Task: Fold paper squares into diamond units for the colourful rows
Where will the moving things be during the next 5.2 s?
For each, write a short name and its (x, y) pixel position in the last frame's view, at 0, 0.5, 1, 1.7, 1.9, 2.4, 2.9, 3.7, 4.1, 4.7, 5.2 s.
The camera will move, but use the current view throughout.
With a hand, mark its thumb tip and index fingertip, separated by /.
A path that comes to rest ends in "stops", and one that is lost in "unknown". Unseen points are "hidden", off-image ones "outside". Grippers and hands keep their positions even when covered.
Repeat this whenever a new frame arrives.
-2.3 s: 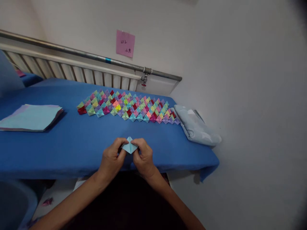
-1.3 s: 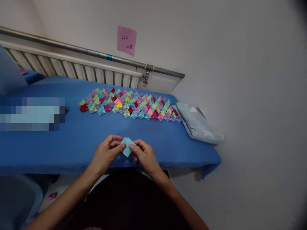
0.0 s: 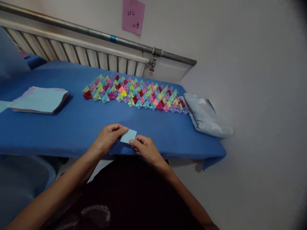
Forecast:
light blue folded paper: (129, 137) (129, 143) (128, 144) (128, 143) (128, 141) (129, 143) stops
left hand: (130, 128)/(126, 133) (134, 134)/(129, 137) (132, 136)/(131, 138) (127, 139)/(129, 139) (122, 143)/(127, 143) (127, 141)/(129, 139) (126, 141)/(129, 136) (121, 148)/(127, 144) (122, 150)/(126, 146) (122, 148)/(125, 145) (122, 147)/(125, 144)
right hand: (129, 141)/(134, 147) (132, 137)/(133, 131) (133, 138)/(131, 135) (130, 142)/(128, 141) (131, 142)/(128, 141) (131, 143)/(128, 140) (131, 143)/(128, 141) (131, 144)/(128, 142) (131, 144)/(128, 142) (131, 149)/(128, 144) (132, 147)/(129, 144)

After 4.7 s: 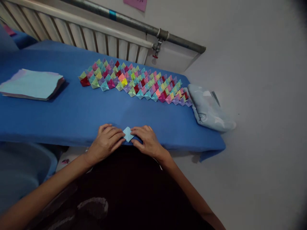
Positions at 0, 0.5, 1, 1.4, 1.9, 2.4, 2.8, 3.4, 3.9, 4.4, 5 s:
left hand: (123, 138)/(126, 135) (123, 137)/(126, 134) (124, 136)/(126, 135) (126, 134)/(125, 134) (125, 135)/(127, 135) (125, 134)/(134, 131) (127, 132)/(131, 129) (128, 128)/(130, 123) (127, 129)/(130, 122) (113, 137)/(128, 134) (123, 135)/(126, 138)
right hand: (132, 140)/(129, 134) (133, 137)/(129, 134) (133, 135)/(130, 134) (133, 134)/(132, 134) (134, 136)/(130, 135) (134, 136)/(131, 136) (134, 133)/(133, 134) (135, 130)/(134, 133) stops

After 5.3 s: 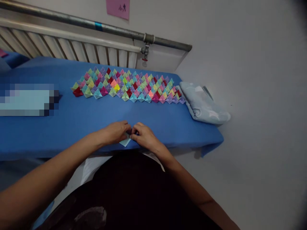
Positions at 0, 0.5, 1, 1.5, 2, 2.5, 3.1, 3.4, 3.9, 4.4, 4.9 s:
light blue folded paper: (126, 141) (123, 135) (127, 127) (130, 129) (127, 137) (128, 136) stops
left hand: (124, 135)/(129, 134) (120, 135)/(118, 132) (128, 129)/(123, 129) (126, 131)/(128, 132) (122, 140)/(128, 136) (124, 138)/(128, 137) (124, 134)/(125, 136) (124, 133)/(125, 132) (124, 133)/(125, 131) (118, 140)/(128, 137) (115, 140)/(124, 137)
right hand: (131, 135)/(133, 136) (135, 131)/(135, 131) (129, 131)/(129, 134) (134, 131)/(130, 129) (135, 141)/(127, 136) (133, 140)/(131, 139) (133, 135)/(134, 139) (133, 135)/(134, 139) (134, 134)/(135, 138) stops

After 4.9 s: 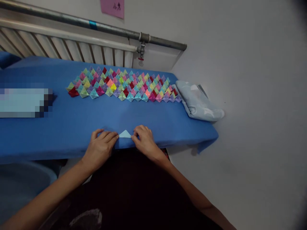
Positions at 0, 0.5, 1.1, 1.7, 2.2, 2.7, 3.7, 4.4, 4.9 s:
light blue folded paper: (125, 134) (128, 135) (127, 126) (130, 129) (128, 129) (126, 134) (126, 135) (125, 138) (125, 138)
left hand: (113, 140)/(121, 136) (125, 134)/(126, 135) (124, 128)/(127, 125) (129, 129)/(129, 126) (129, 129)/(123, 123) (130, 125)/(127, 130) (127, 128)/(127, 126) (119, 143)/(126, 141) (120, 141)/(124, 140)
right hand: (133, 135)/(134, 138) (135, 132)/(137, 134) (129, 129)/(131, 129) (135, 128)/(130, 127) (132, 130)/(131, 129) (125, 138)/(128, 142) (129, 139)/(124, 139) stops

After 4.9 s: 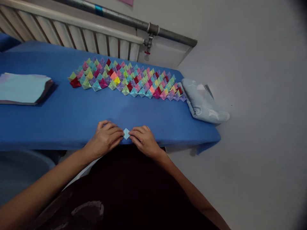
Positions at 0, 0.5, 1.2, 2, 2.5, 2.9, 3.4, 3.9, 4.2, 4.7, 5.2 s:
light blue folded paper: (126, 134) (126, 134) (126, 133) (127, 133) (126, 134) (126, 134) (126, 134) (128, 124) (131, 125) (128, 129) (126, 134)
left hand: (122, 137)/(125, 135) (124, 134)/(124, 134) (123, 129)/(120, 134) (118, 138)/(126, 134) (117, 139)/(124, 134) (120, 137)/(123, 134) (125, 130)/(127, 130) (128, 123)/(122, 124) (130, 127)/(125, 126) (125, 129)/(127, 130) (123, 136)/(126, 134)
right hand: (130, 136)/(127, 134) (129, 133)/(128, 134) (130, 129)/(132, 134) (131, 131)/(132, 132) (131, 131)/(132, 132) (132, 131)/(132, 132) (134, 131)/(133, 130) (132, 127)/(134, 124) (130, 129)/(132, 130) (131, 130)/(130, 133) (129, 137)/(126, 133)

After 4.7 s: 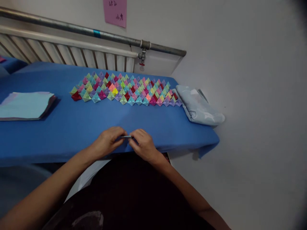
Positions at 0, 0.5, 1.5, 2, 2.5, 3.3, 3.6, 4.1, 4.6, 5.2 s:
light blue folded paper: (127, 137) (126, 142) (125, 139) (125, 140) (126, 140) (123, 140) (123, 140) (124, 141) (124, 140) (126, 143)
left hand: (124, 137)/(126, 138) (122, 145)/(126, 142) (122, 138)/(120, 143) (121, 138)/(121, 140) (122, 140)/(126, 138) (117, 151)/(125, 144) (116, 151)/(124, 143) (115, 151)/(124, 142) (115, 151)/(122, 143) (124, 144)/(123, 143)
right hand: (129, 138)/(129, 141) (128, 144)/(125, 141) (128, 138)/(129, 141) (128, 138)/(129, 140) (128, 138)/(130, 139) (126, 138)/(124, 139) (125, 139)/(125, 139) (128, 140)/(129, 139) stops

